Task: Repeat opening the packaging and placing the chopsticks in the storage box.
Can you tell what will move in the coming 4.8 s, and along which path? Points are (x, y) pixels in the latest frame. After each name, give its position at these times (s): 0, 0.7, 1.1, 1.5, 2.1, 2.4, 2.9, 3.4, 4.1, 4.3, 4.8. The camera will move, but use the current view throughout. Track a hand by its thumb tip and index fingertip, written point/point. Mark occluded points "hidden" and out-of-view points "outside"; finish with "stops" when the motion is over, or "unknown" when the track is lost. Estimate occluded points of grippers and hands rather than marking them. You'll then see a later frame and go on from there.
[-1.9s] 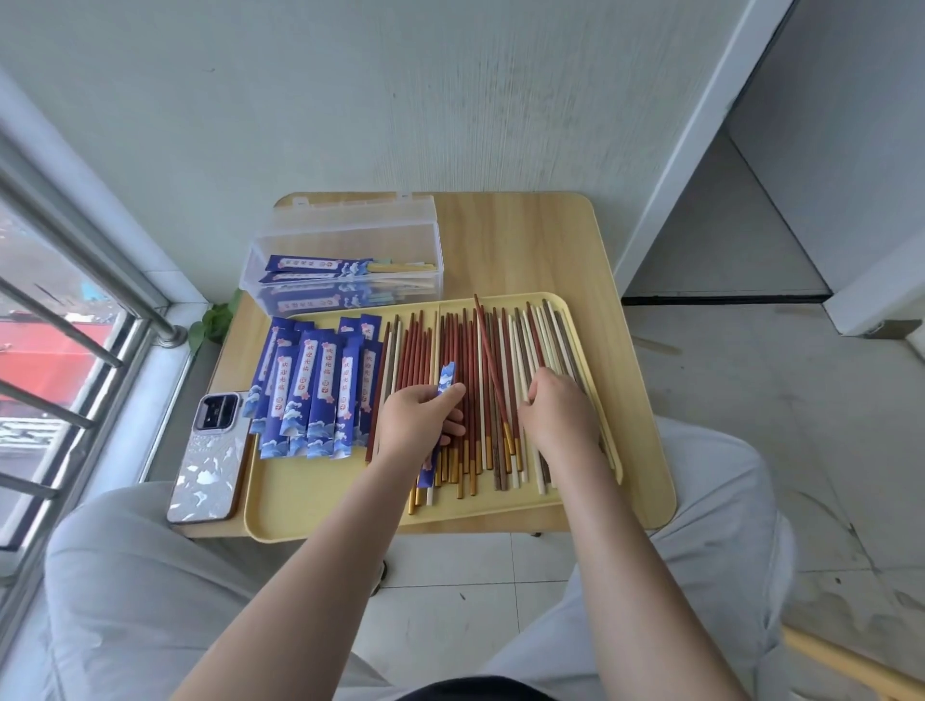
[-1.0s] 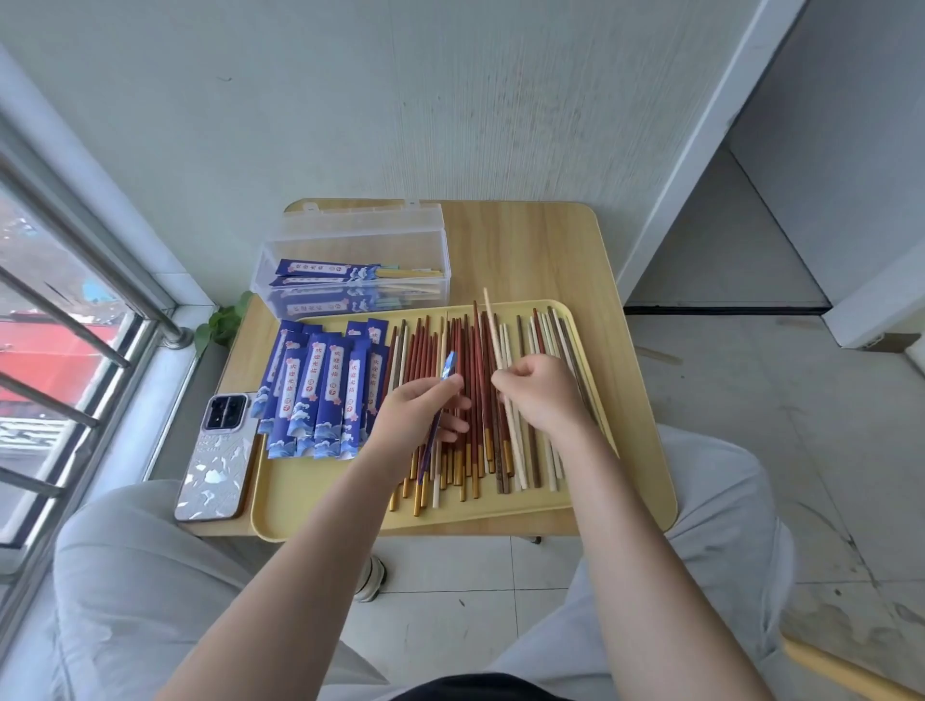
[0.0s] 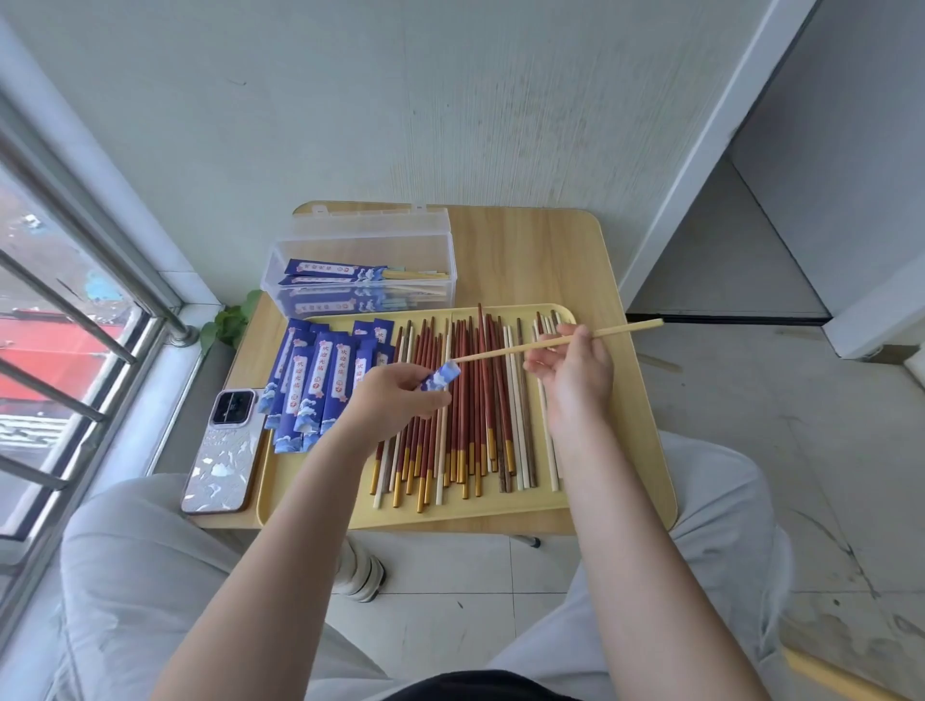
blue paper chopstick sleeve: (428, 387) (431, 392) (434, 434) (438, 433) (443, 438) (443, 439) (442, 439) (405, 432) (409, 447) (408, 446) (400, 438)
light wooden chopstick: (556, 341) (557, 341) (471, 385) (459, 377) (448, 389) (448, 389) (446, 390) (408, 381) (414, 394) (414, 392) (402, 384)
left hand: (448, 393)/(440, 387) (452, 404)/(449, 397) (483, 412)/(469, 411) (464, 381)/(469, 403) (458, 390)/(464, 402) (458, 390)/(463, 402) (457, 391)/(463, 401) (413, 379)/(425, 392) (416, 393)/(424, 400) (415, 392)/(423, 402) (404, 381)/(414, 395)
right hand: (584, 331)/(556, 333) (579, 329)/(550, 330) (478, 365)/(542, 309) (527, 381)/(522, 378) (528, 394)/(535, 401) (512, 401)/(525, 415) (525, 409)/(534, 409) (516, 401)/(530, 414) (472, 412)/(464, 409) (451, 409)/(460, 413) (448, 408)/(459, 408)

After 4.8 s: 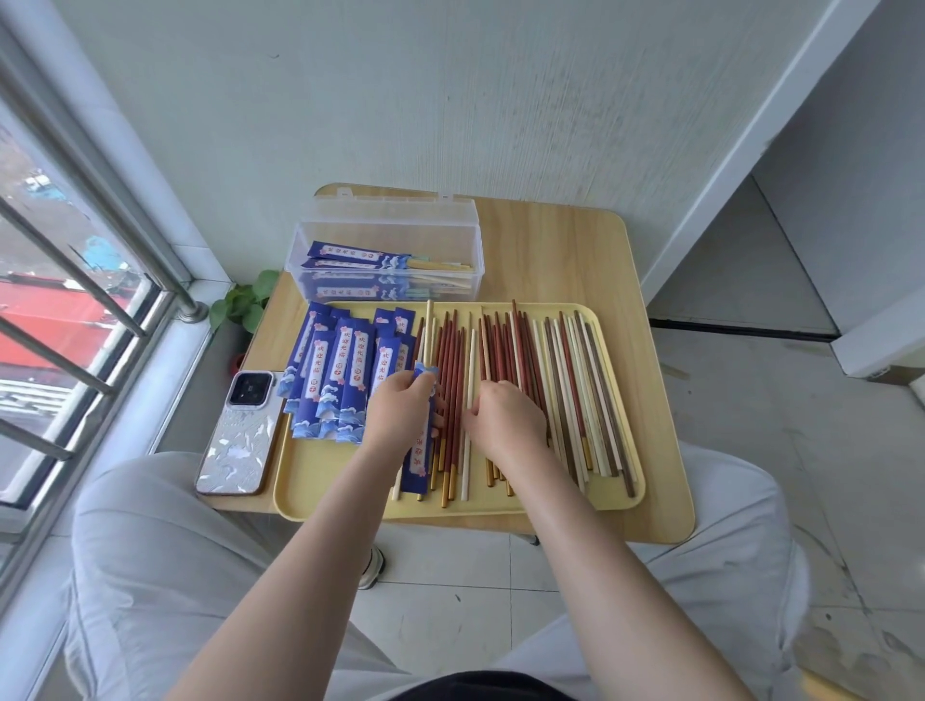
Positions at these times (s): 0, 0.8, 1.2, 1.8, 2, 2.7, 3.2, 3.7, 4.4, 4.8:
blue paper chopstick sleeve: (421, 431) (424, 427) (513, 430) (496, 431) (494, 431) (501, 430) (494, 392) (474, 383) (435, 406) (432, 400)
light wooden chopstick: (425, 376) (431, 369) (544, 376) (524, 380) (523, 378) (529, 377) (499, 335) (464, 324) (472, 357) (465, 360)
light wooden chopstick: hidden hidden hidden hidden hidden (574, 393) (516, 369) (493, 337) (555, 273) (558, 275)
left hand: (427, 374)/(436, 388) (435, 366)/(438, 390) (551, 376)/(554, 394) (530, 375)/(538, 397) (529, 376)/(537, 399) (537, 382)/(541, 401) (505, 336)/(521, 352) (472, 328)/(493, 338) (456, 358)/(471, 379) (449, 360)/(463, 382)
right hand: (470, 404)/(479, 404) (498, 387)/(505, 398) (587, 407)/(582, 399) (561, 423)/(565, 423) (558, 406)/(557, 401) (579, 407)/(570, 407) (514, 365)/(507, 375) (513, 332)/(500, 337) (584, 249)/(553, 258) (594, 241)/(562, 252)

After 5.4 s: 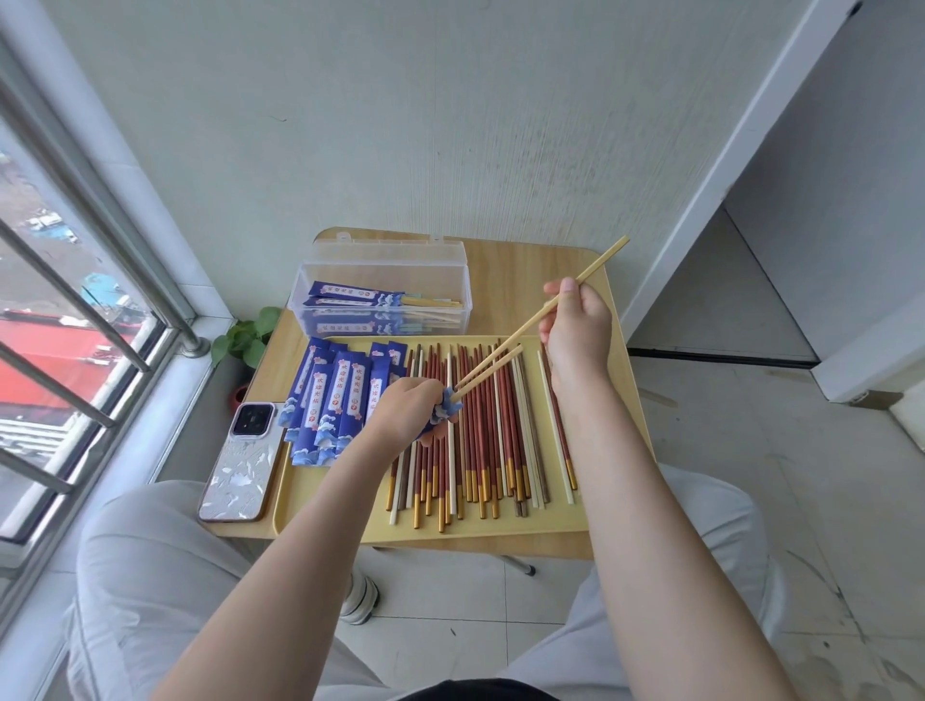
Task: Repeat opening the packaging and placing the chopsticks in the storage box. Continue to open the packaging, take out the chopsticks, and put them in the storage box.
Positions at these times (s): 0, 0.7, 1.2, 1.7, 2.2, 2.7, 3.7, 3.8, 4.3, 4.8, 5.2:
blue paper chopstick sleeve: (428, 419) (432, 415) (395, 352) (353, 295) stops
light wooden chopstick: (448, 400) (459, 382) (426, 337) (394, 288) (389, 295) (389, 295) hidden hidden hidden hidden hidden
light wooden chopstick: (541, 314) (479, 353) (426, 331) (393, 283) (390, 294) (390, 294) hidden hidden hidden hidden hidden
blue paper chopstick sleeve: hidden hidden hidden (376, 408) (376, 408) (381, 414) (467, 384) (475, 387) (474, 422) (470, 428) (470, 430)
left hand: (438, 396)/(449, 413) (448, 374)/(462, 389) (416, 323)/(425, 336) (380, 292)/(374, 273) (366, 301)/(364, 317) (350, 391)/(346, 396) (483, 383)/(463, 354) (505, 403)/(488, 372) (503, 399)/(497, 408) (493, 399)/(488, 410) (492, 399)/(487, 409)
right hand: (572, 284)/(542, 294) (489, 325)/(521, 296) (492, 286)/(493, 285) (465, 271)/(466, 269) (433, 292)/(427, 299) (378, 411)/(396, 430) (516, 364)/(511, 376) (511, 370)/(505, 381) (566, 419)/(582, 409) (544, 424)/(548, 426) (546, 418)/(548, 415)

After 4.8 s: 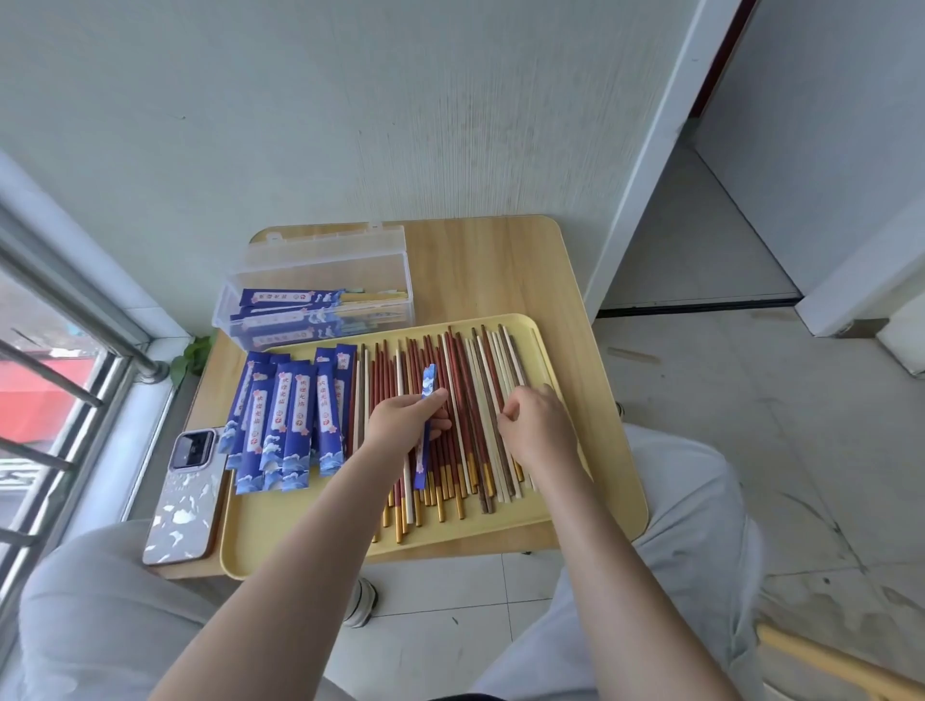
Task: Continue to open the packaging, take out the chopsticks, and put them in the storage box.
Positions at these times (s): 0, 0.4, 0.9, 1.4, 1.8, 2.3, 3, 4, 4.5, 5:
blue paper chopstick sleeve: (425, 426) (425, 428) (417, 421) (381, 387) (395, 391) (391, 412) (408, 420) (439, 459) (440, 456) (398, 412)
light wooden chopstick: hidden (507, 403) (496, 398) (422, 362) (437, 359) (519, 340) (525, 338) (431, 405) (429, 402) (383, 356)
light wooden chopstick: hidden hidden hidden hidden hidden hidden hidden (489, 419) (494, 409) (414, 380)
left hand: (445, 394)/(443, 405) (444, 393)/(442, 404) (433, 383)/(441, 394) (380, 350)/(399, 355) (395, 355)/(418, 360) (418, 406)/(415, 399) (440, 426)/(411, 439) (437, 409)/(439, 416) (433, 409)/(437, 415) (390, 366)/(402, 371)
right hand: (503, 411)/(508, 413) (506, 404)/(508, 401) (492, 398)/(505, 410) (486, 378)/(483, 370) (459, 368)/(454, 353) (553, 316)/(536, 325) (557, 312)/(538, 320) (491, 410)/(501, 412) (491, 407)/(504, 419) (467, 394)/(465, 389)

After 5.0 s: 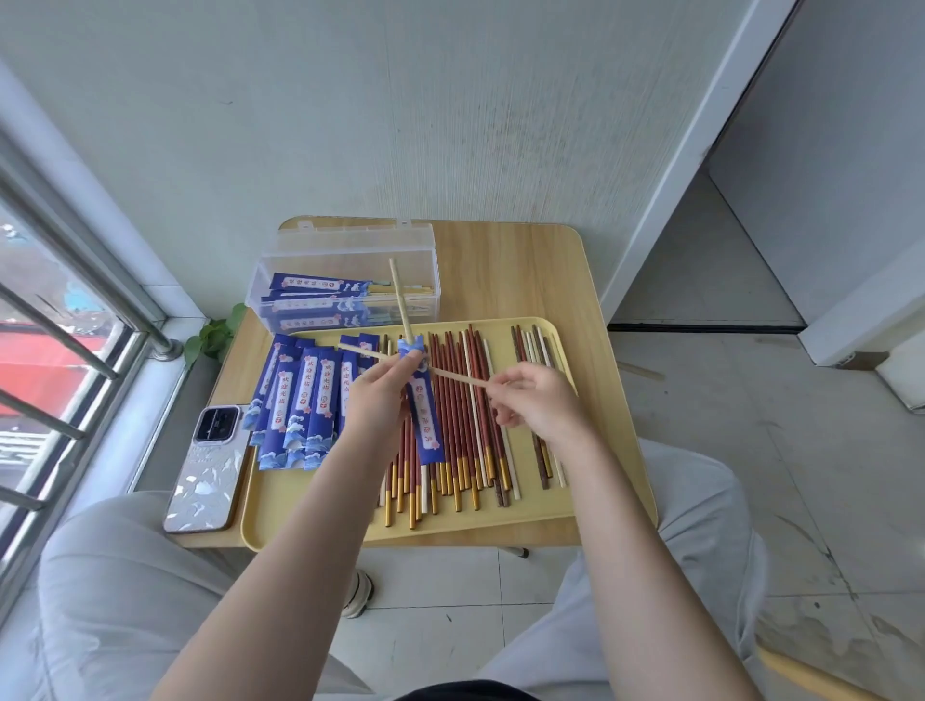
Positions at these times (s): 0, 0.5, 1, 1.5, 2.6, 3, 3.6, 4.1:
blue paper chopstick sleeve: (422, 402) (426, 422) (420, 436) (425, 427) (328, 278) (315, 287) stops
light wooden chopstick: (412, 347) (435, 362) (455, 393) (457, 382) (370, 266) (356, 286) (356, 286) hidden
light wooden chopstick: (441, 371) (521, 341) (541, 324) (480, 352) (369, 263) (355, 283) (355, 283) hidden
blue paper chopstick sleeve: hidden hidden hidden hidden (348, 396) (348, 396) (359, 393) (380, 362)
left hand: (419, 356)/(429, 363) (439, 369)/(443, 378) (453, 403)/(457, 409) (459, 387)/(464, 395) (353, 291)/(336, 261) (339, 292)/(336, 289) (318, 370)/(321, 387) (378, 355)/(385, 366)
right hand: (492, 390)/(490, 384) (527, 338)/(516, 340) (568, 307)/(548, 307) (490, 333)/(507, 312) (437, 256)/(442, 256) (409, 261)/(395, 259) (360, 388)/(367, 407) (420, 391)/(426, 373)

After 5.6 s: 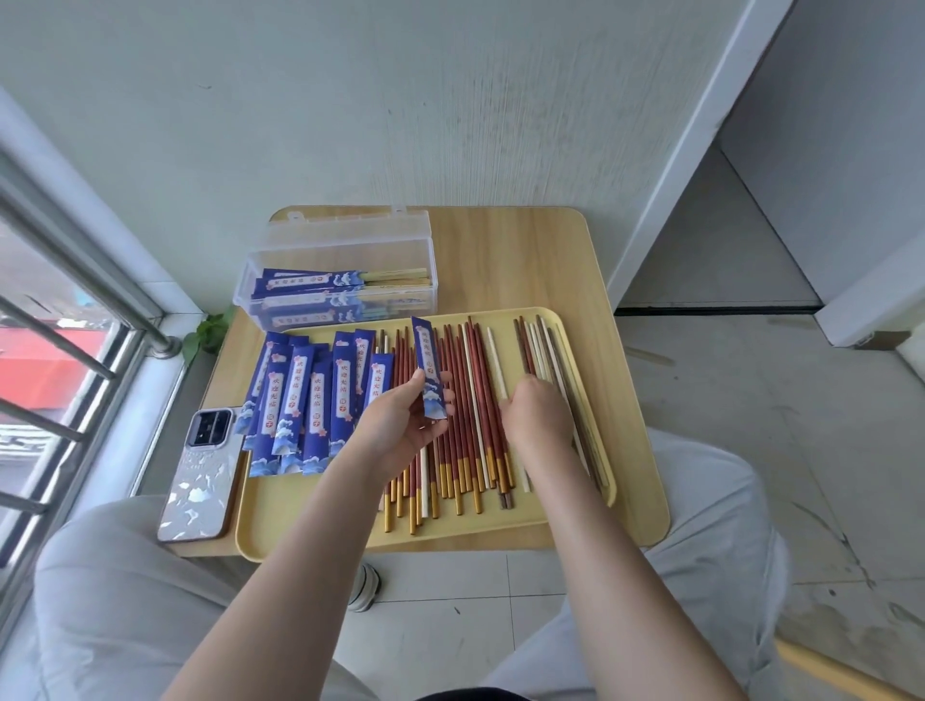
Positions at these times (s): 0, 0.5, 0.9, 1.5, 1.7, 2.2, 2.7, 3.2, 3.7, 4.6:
blue paper chopstick sleeve: (428, 369) (388, 341) (375, 341) (313, 332) (335, 334) (380, 345) (389, 367) (390, 371) (383, 374) (323, 385)
light wooden chopstick: (509, 408) (480, 381) (458, 393) (426, 398) (413, 386) (423, 386) (437, 389) (437, 395) (431, 396) (377, 373)
light wooden chopstick: hidden hidden hidden hidden hidden hidden hidden (532, 401) (525, 400) (474, 362)
left hand: (425, 372)/(454, 377) (413, 365)/(429, 360) (397, 359)/(416, 352) (332, 344)/(354, 336) (352, 349)/(372, 342) (400, 369)/(409, 367) (418, 383)/(416, 382) (420, 385)/(418, 384) (412, 386)/(411, 386) (357, 382)/(356, 379)
right hand: (515, 398)/(520, 401) (478, 379)/(469, 372) (458, 387)/(441, 379) (451, 402)/(437, 416) (449, 397)/(436, 406) (446, 396)/(449, 397) (561, 387)/(549, 389) (532, 400)/(530, 395) (521, 393)/(532, 399) (480, 364)/(464, 356)

